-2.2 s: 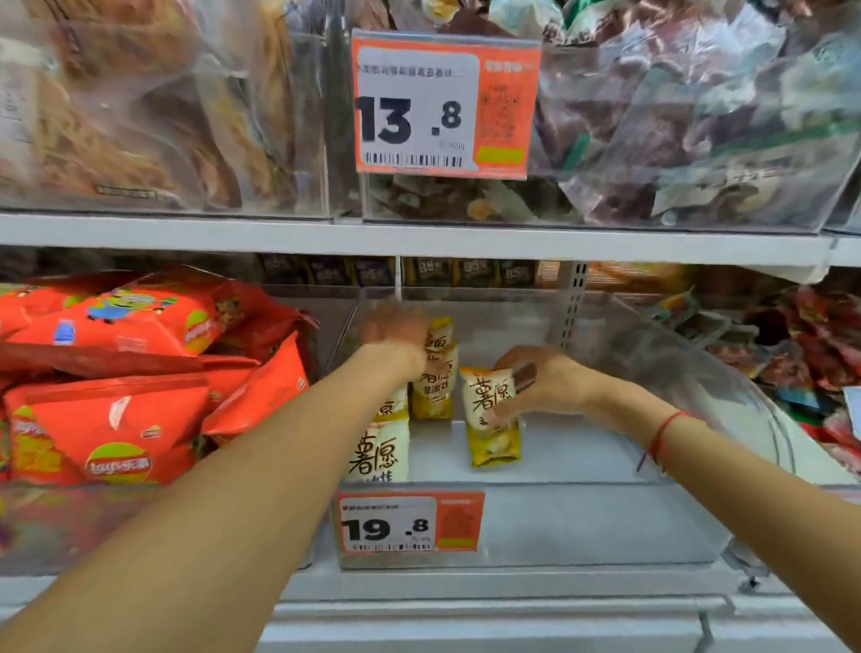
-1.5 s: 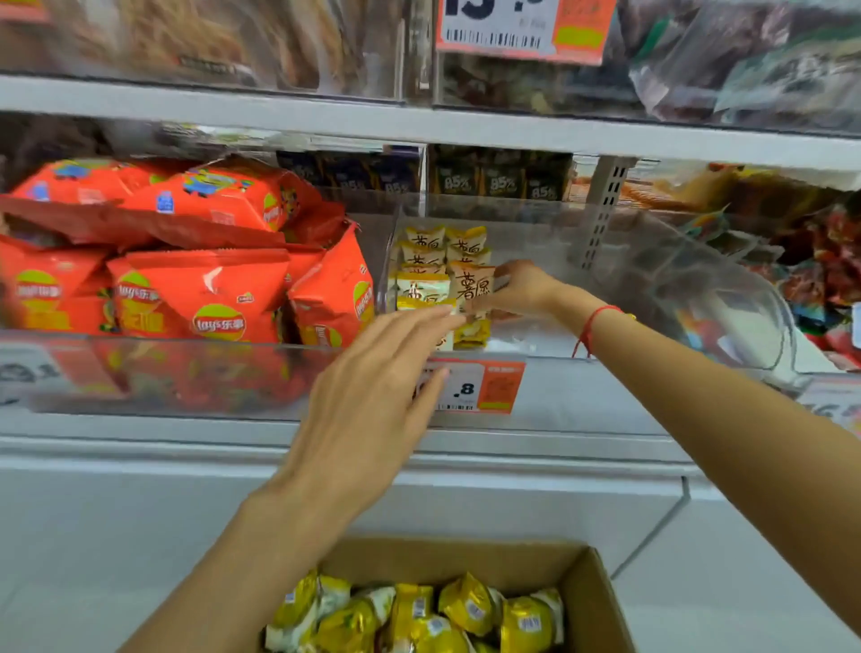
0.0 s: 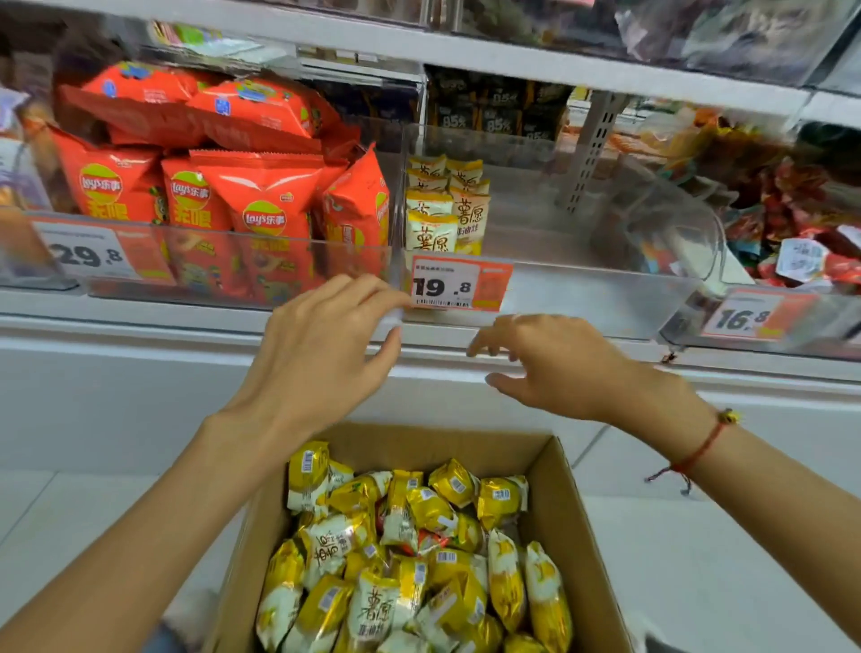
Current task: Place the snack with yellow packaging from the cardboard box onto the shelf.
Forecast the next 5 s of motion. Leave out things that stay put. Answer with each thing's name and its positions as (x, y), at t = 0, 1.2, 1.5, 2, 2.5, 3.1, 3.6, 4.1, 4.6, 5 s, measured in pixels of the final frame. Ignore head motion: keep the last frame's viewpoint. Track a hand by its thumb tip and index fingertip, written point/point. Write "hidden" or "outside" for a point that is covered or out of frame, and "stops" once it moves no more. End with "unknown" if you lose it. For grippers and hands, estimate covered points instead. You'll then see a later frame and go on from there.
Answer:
yellow and white snack pack: hidden (368, 500) (382, 444) (397, 342) (387, 222) (407, 259) (494, 152) (487, 248) (479, 248) (475, 250)
yellow and white snack pack: hidden (419, 503) (424, 458) (466, 328) (548, 180) (473, 225) (473, 221) (474, 216) stops
left hand: (399, 322)/(408, 299) (371, 473)/(362, 476) (390, 423)/(396, 430) (423, 340)/(399, 295) (398, 188)/(385, 172) (418, 239)/(411, 210) (511, 155)/(494, 108) (504, 261)/(489, 220) (454, 245)/(415, 190) (443, 257)/(381, 208)
right hand: (482, 369)/(461, 342) (411, 497)/(423, 492) (426, 440)/(412, 442) (470, 367)/(448, 288) (545, 202)/(555, 175) (465, 239)/(483, 202) (534, 253)/(541, 230) (555, 280)/(547, 260) (495, 231)/(492, 210) (471, 256)/(473, 231)

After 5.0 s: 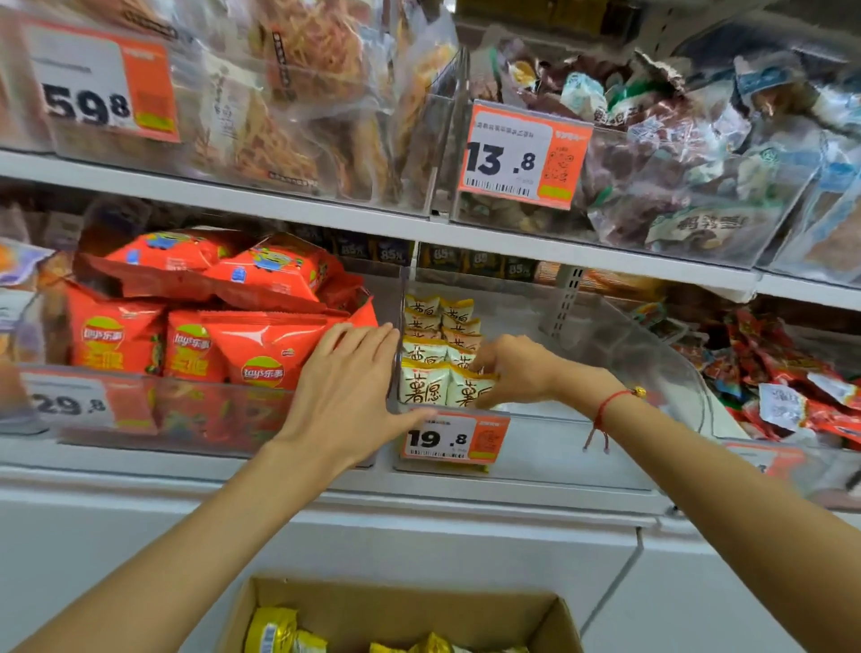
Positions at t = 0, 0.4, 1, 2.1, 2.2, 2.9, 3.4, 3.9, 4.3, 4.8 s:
yellow and white snack pack: hidden hidden hidden outside outside outside (432, 590) (550, 469) (585, 341) (529, 331)
yellow and white snack pack: hidden hidden hidden outside outside outside (377, 591) (439, 449) (476, 327) (488, 327)
left hand: (440, 414)/(379, 356) (435, 416)/(383, 346) (445, 413)/(409, 324) outside/(343, 643) outside outside (398, 561)/(413, 569) (441, 437)/(444, 409) (492, 337)/(467, 319) (483, 308)/(453, 312)
right hand: (466, 401)/(467, 372) (467, 397)/(473, 343) (458, 388)/(451, 336) outside/(444, 640) outside/(452, 636) outside/(465, 652) (432, 548)/(420, 574) (553, 455)/(494, 444) (578, 325)/(553, 340) (519, 339)/(540, 329)

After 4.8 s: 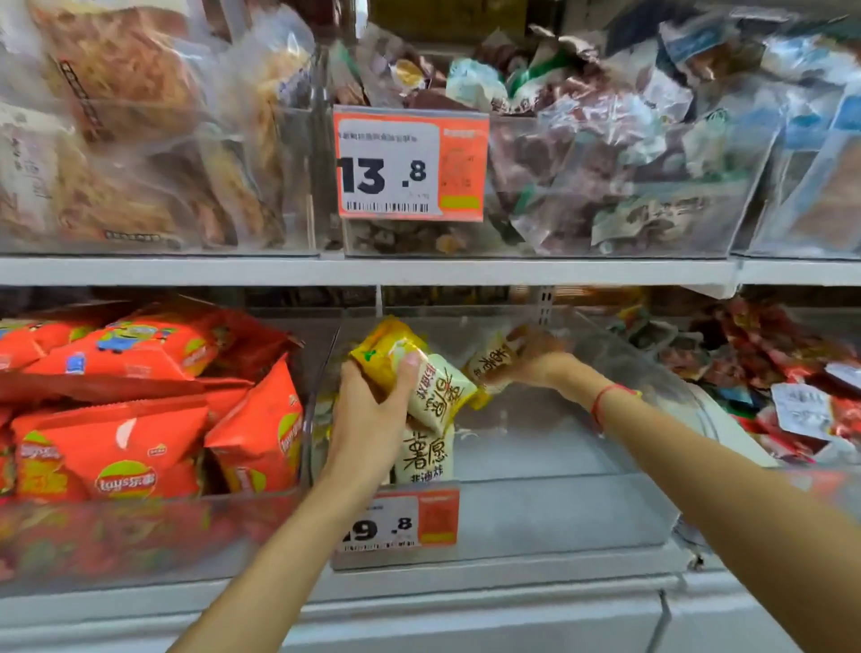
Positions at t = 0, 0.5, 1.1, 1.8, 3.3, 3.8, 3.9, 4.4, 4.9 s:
yellow and white snack pack: (492, 361) (451, 359) (451, 358) (449, 357) hidden hidden hidden hidden hidden
yellow and white snack pack: (420, 374) (411, 375) (425, 369) (475, 391) (455, 384) stops
left hand: (413, 351)/(386, 358) (408, 358)/(392, 354) (430, 358)/(410, 342) (437, 416)/(425, 377) (403, 531)/(407, 496) outside outside outside outside
right hand: (481, 373)/(507, 356) (447, 370)/(470, 345) (450, 355)/(437, 363) (486, 407)/(492, 395) (487, 602)/(470, 556) outside outside outside outside

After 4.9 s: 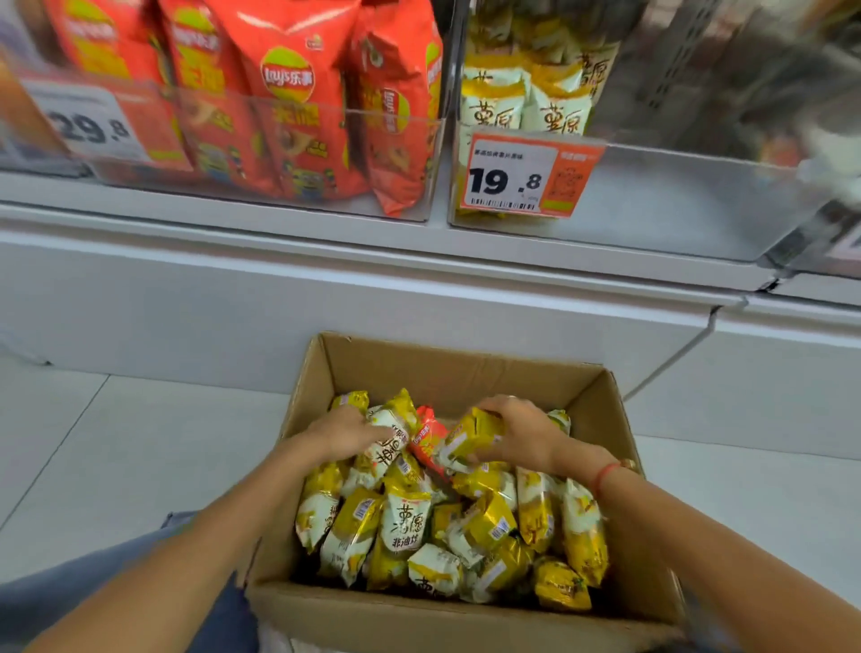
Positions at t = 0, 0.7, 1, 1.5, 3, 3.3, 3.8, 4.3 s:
yellow and white snack pack: (471, 438) (563, 246) (595, 248) (764, 80) (598, 77) stops
yellow and white snack pack: (381, 442) (472, 282) (520, 222) (641, 5) (594, 128) (592, 137) (589, 139) (606, 116)
left hand: (395, 429)/(367, 447) (486, 276)/(480, 296) (514, 227)/(511, 221) (646, 63)/(600, 0) (594, 84)/(577, 54) (595, 83)/(584, 46) (587, 83)/(578, 48) (549, 160)/(567, 121)
right hand: (466, 456)/(467, 409) (555, 273)/(554, 233) (571, 271)/(591, 194) (727, 116)/(774, 30) (580, 140)/(591, 123) (602, 140)/(605, 28) (586, 130)/(593, 51) (635, 202)/(615, 146)

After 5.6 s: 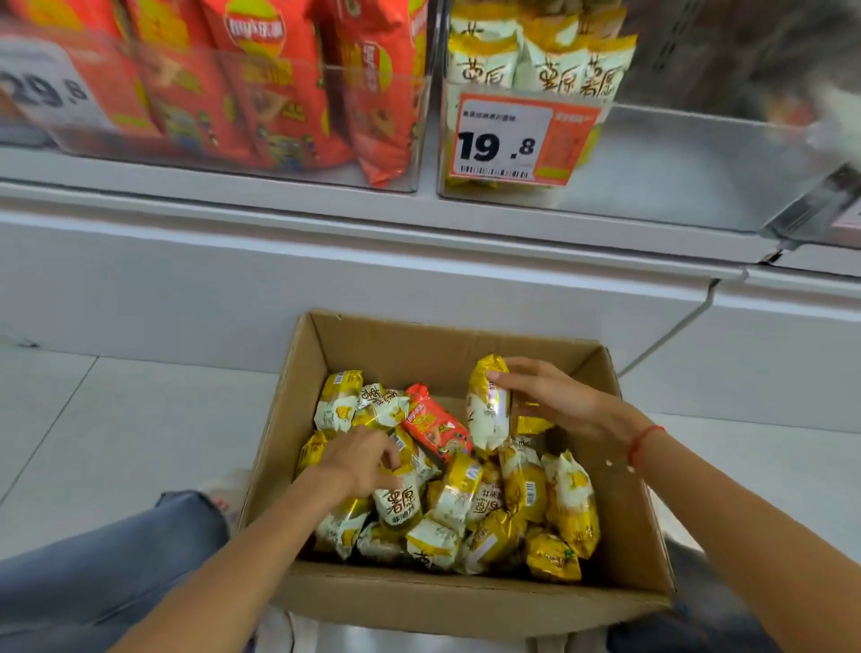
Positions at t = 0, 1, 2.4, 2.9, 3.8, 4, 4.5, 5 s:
yellow and white snack pack: (397, 491) outside (595, 123) (613, 108) stops
yellow and white snack pack: (488, 404) (821, 30) (736, 93) (676, 33) (623, 27) (640, 5) stops
left hand: (406, 476)/(397, 467) outside (615, 119)/(622, 56) (632, 60)/(641, 8) (628, 65)/(635, 13) (626, 56)/outside (474, 282)/(490, 273) (393, 474)/(403, 446)
right hand: (485, 377)/(476, 376) (786, 46)/(833, 11) (716, 86)/(756, 55) (650, 49)/outside (620, 43)/(658, 13) (689, 45)/(686, 8) (575, 343)/(561, 336) (478, 481)/(437, 452)

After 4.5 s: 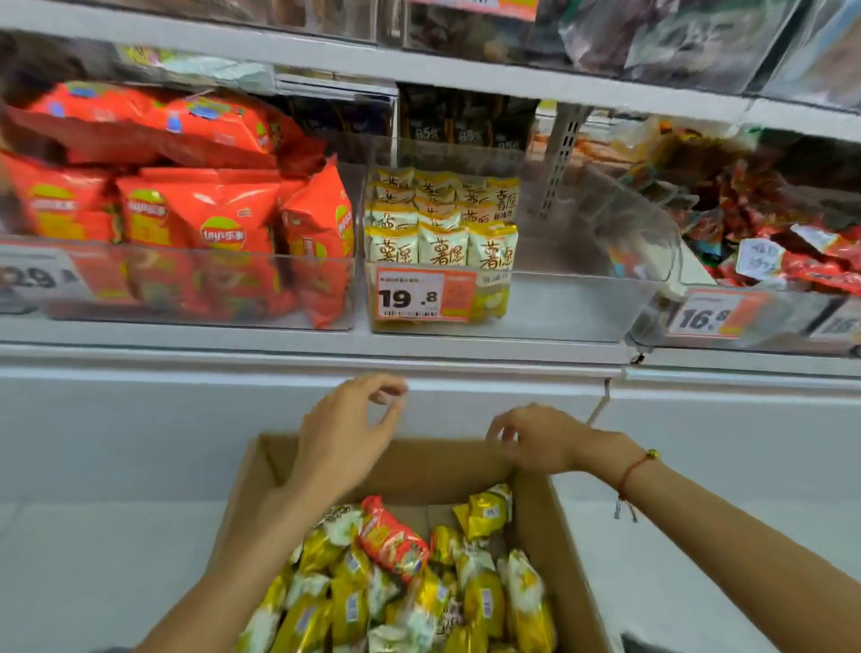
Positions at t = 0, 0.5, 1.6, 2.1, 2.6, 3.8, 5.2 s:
yellow and white snack pack: hidden hidden (472, 383) (543, 273) (570, 195) hidden (512, 178)
yellow and white snack pack: hidden (348, 614) (403, 381) (478, 263) (456, 172) (547, 167) (510, 229)
left hand: (401, 402)/(412, 394) (344, 602)/(355, 567) (404, 360)/(406, 359) (491, 277)/(482, 258) (501, 174)/(443, 164) (573, 161)/(522, 156) (509, 250)/(481, 188)
right hand: (497, 444)/(487, 438) (433, 598)/(390, 570) (453, 389)/(439, 380) (518, 283)/(492, 279) (547, 193)/(554, 203) (526, 233)/(525, 189) (507, 253)/(508, 212)

